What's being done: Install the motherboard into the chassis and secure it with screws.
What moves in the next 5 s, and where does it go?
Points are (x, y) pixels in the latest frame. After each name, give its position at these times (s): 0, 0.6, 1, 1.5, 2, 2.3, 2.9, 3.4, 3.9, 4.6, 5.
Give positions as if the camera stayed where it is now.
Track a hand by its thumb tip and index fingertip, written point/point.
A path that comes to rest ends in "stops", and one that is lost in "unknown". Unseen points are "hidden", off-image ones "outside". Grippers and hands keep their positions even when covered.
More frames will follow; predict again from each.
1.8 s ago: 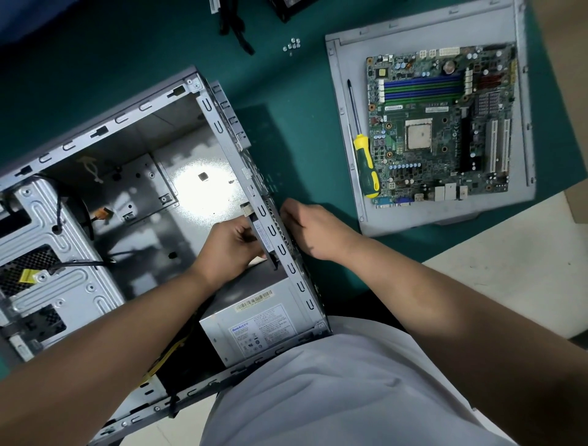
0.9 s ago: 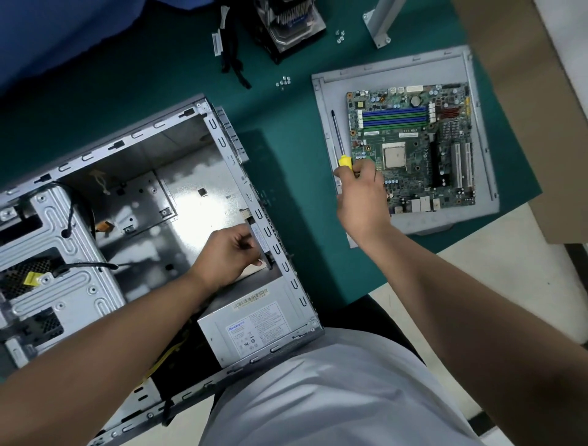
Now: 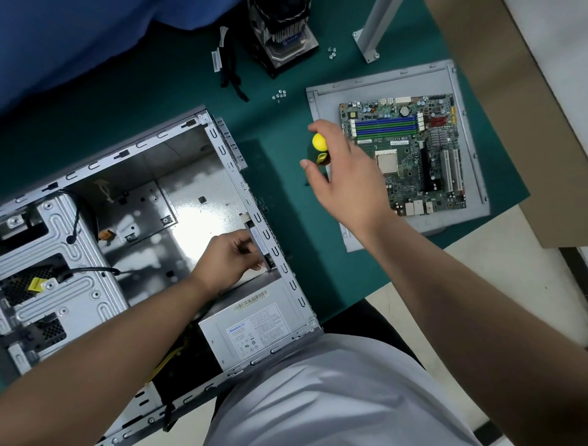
yellow and green screwdriver: (322, 154) (327, 201) stops
right hand: (310, 160)/(317, 129) (344, 185)/(362, 168) (344, 188)/(362, 172) (346, 190)/(362, 177) (352, 174)/(352, 187) (358, 170)/(349, 175) (360, 171)/(346, 180) (360, 171)/(347, 175) (354, 175)/(347, 178) (350, 174)/(344, 184) (351, 177)/(344, 185)

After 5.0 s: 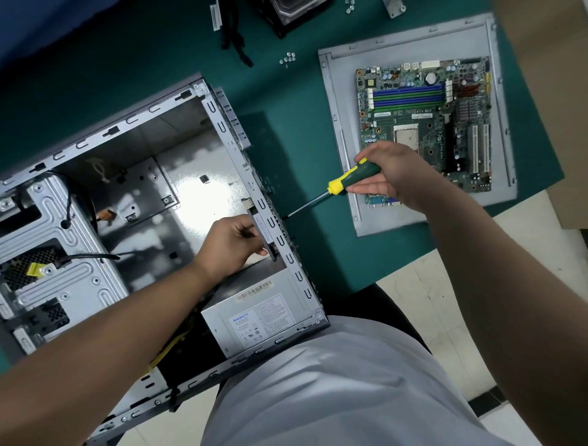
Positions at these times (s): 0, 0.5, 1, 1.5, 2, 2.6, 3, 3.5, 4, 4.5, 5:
yellow and green screwdriver: (336, 187) (344, 151) (314, 160) stops
small screw: hidden hidden hidden hidden (287, 63) hidden hidden hidden (295, 235) (291, 241) (291, 239)
left hand: (263, 244)/(269, 240) (266, 243)/(272, 238) (267, 243)/(273, 238) (267, 243)/(269, 243) (265, 244)/(268, 243) (268, 244)/(268, 245) (271, 242)/(275, 236) (264, 248)/(272, 240) (265, 248)/(276, 243) (269, 249)/(283, 239) (270, 248)/(284, 233)
right hand: (365, 156)/(357, 164) (372, 152)/(378, 151) (316, 179)/(330, 169) (305, 111)/(311, 102) (289, 66)/(286, 62) (294, 113)/(289, 115) (292, 211)/(282, 205) (293, 233)/(290, 228) (295, 234)/(294, 232) (292, 239)/(291, 236) (291, 237)/(291, 233)

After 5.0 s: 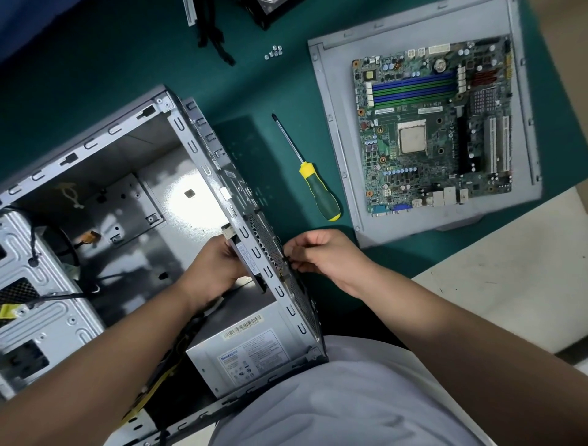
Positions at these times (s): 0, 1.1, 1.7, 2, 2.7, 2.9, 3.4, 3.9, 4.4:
yellow and green screwdriver: (307, 170) (307, 170) (307, 170) (307, 170) (307, 170) (307, 170) (308, 170) (313, 163) (323, 155)
left hand: (262, 269)/(275, 256) (265, 274)/(273, 275) (265, 270)/(270, 267) (266, 272)/(274, 268) (265, 269)/(272, 265) (262, 270)/(268, 263) stops
right hand: (285, 254)/(284, 251) (285, 255)/(284, 251) (285, 258)/(284, 250) (289, 256)/(287, 250) (290, 252)/(287, 247) (311, 223)/(308, 225) (317, 203)/(324, 178) (317, 157)/(331, 117) (324, 153)/(345, 97)

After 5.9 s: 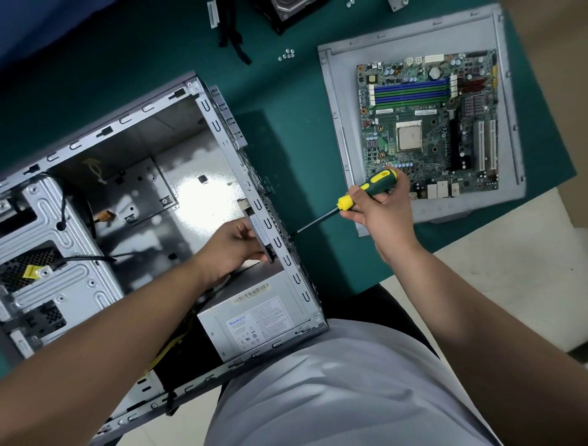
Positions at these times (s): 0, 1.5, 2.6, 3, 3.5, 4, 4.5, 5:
left hand: (263, 253)/(272, 246) (259, 242)/(249, 250) (263, 240)/(250, 249) (263, 243)/(252, 249) (262, 243)/(252, 249) (264, 239)/(252, 250) (261, 243)/(252, 250) (261, 245)/(251, 251)
right hand: (354, 187)/(380, 173) (380, 173)/(368, 179) (369, 154)/(365, 186) (367, 158)/(364, 178) (370, 163)/(364, 182) (372, 185)/(361, 176) (370, 167)/(360, 174) (367, 156)/(364, 181)

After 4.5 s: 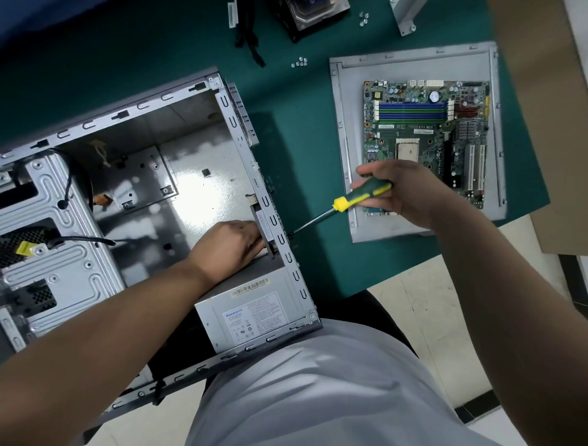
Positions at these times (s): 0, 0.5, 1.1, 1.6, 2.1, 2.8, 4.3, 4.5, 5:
yellow and green screwdriver: (341, 204) (341, 206) (341, 205) (343, 208) (346, 215) (329, 159) (294, 185) stops
thin black fan cable: hidden hidden hidden hidden hidden (252, 241) (263, 225) stops
left hand: (259, 240)/(251, 246) (259, 242)/(249, 247) (258, 245)/(248, 248) (258, 244)/(251, 249) (260, 242)/(258, 252) (236, 262)/(244, 258) (280, 261)/(263, 263) (277, 257)/(263, 258) (270, 249)/(269, 259)
right hand: (371, 177)/(360, 182) (369, 166)/(363, 189) (376, 180)/(360, 179) (372, 180)/(361, 186) (371, 184)/(368, 200) (339, 179)/(342, 174) (272, 249)/(268, 238) (262, 245)/(255, 230) (266, 232)/(257, 219)

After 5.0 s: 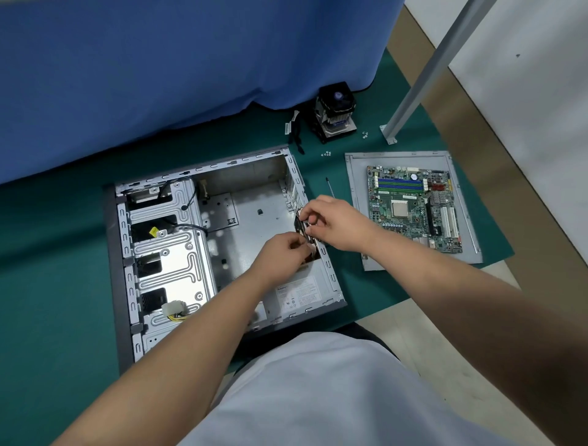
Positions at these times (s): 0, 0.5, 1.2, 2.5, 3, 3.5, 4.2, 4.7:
open metal computer chassis: (222, 256) (222, 256) (224, 256) (230, 216) (226, 215) (231, 217) (251, 227) (253, 227)
thin black fan cable: (303, 232) (313, 227) (214, 280) stops
black power cable with white tag: (213, 356) (213, 356) (213, 356) (213, 356) (213, 356) (213, 356) (213, 356) (133, 208)
left hand: (310, 244)/(309, 253) (310, 241)/(310, 252) (212, 269)/(199, 220) (182, 192)/(221, 160) (183, 218)/(176, 183) (148, 244)/(144, 201) (162, 220)/(152, 189) (124, 204)/(129, 207)
right hand: (310, 230)/(305, 222) (311, 234)/(306, 223) (289, 217)/(298, 178) (268, 248)/(281, 250) (281, 214)/(288, 199) (319, 195)/(302, 158) (329, 226)/(327, 189) (318, 201)/(323, 189)

